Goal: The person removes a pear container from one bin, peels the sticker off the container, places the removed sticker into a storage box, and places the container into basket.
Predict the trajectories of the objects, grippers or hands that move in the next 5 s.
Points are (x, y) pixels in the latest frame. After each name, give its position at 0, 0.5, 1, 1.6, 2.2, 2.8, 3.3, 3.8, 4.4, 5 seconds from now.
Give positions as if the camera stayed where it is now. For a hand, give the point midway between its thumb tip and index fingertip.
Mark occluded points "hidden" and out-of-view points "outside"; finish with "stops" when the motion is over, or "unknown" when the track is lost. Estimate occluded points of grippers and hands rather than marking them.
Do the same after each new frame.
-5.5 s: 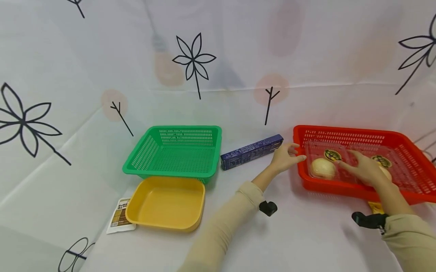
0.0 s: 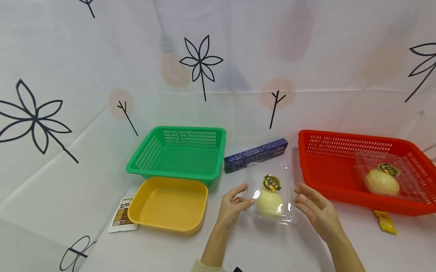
clear plastic container with pear: (270, 193) (262, 203) stops
round black and yellow sticker: (272, 183) (265, 192) (262, 197) stops
left hand: (256, 194) (250, 202) (249, 206) (252, 204) (259, 196) stops
right hand: (307, 192) (298, 199) (290, 205) (289, 205) (283, 194) (267, 190) (267, 194) stops

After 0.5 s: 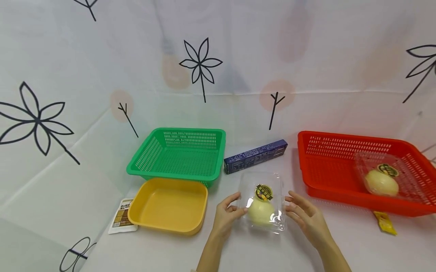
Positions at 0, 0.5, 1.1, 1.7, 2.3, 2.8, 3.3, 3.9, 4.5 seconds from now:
left hand: (249, 202) (248, 207) (251, 205) (259, 197) stops
right hand: (297, 200) (289, 205) (288, 206) (282, 195) (266, 190) (266, 195) stops

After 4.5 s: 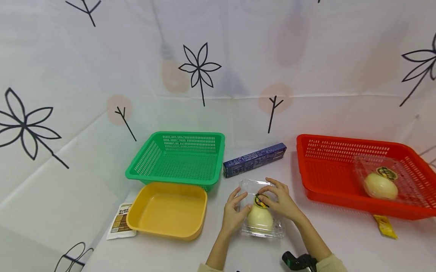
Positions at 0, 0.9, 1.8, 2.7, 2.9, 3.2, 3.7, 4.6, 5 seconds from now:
left hand: (256, 200) (256, 200) (267, 194) stops
right hand: (266, 198) (285, 195) (285, 199) stops

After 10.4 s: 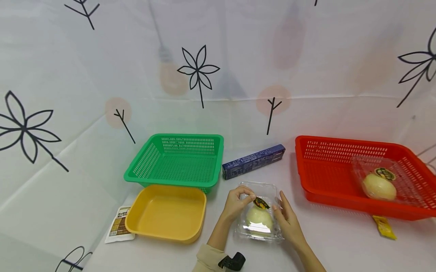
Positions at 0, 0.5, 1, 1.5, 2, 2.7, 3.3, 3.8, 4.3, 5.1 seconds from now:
round black and yellow sticker: (261, 203) (261, 203) (260, 202) (260, 202) (259, 202) (259, 202) (258, 202) (257, 200) (257, 198) (225, 194)
left hand: (262, 198) (262, 199) (259, 197) (259, 197) (259, 197) (259, 196) (259, 196) (258, 195) (257, 194) (223, 194)

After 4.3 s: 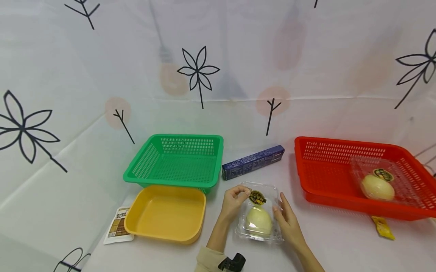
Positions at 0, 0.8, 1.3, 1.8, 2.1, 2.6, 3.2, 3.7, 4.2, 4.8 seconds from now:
round black and yellow sticker: (257, 198) (225, 195) (165, 197) (158, 202) (160, 207) (161, 206) (161, 203) (159, 200) (156, 198) (160, 201)
left hand: (256, 195) (223, 195) (164, 196) (157, 201) (160, 205) (163, 208) (163, 205) (164, 204) stops

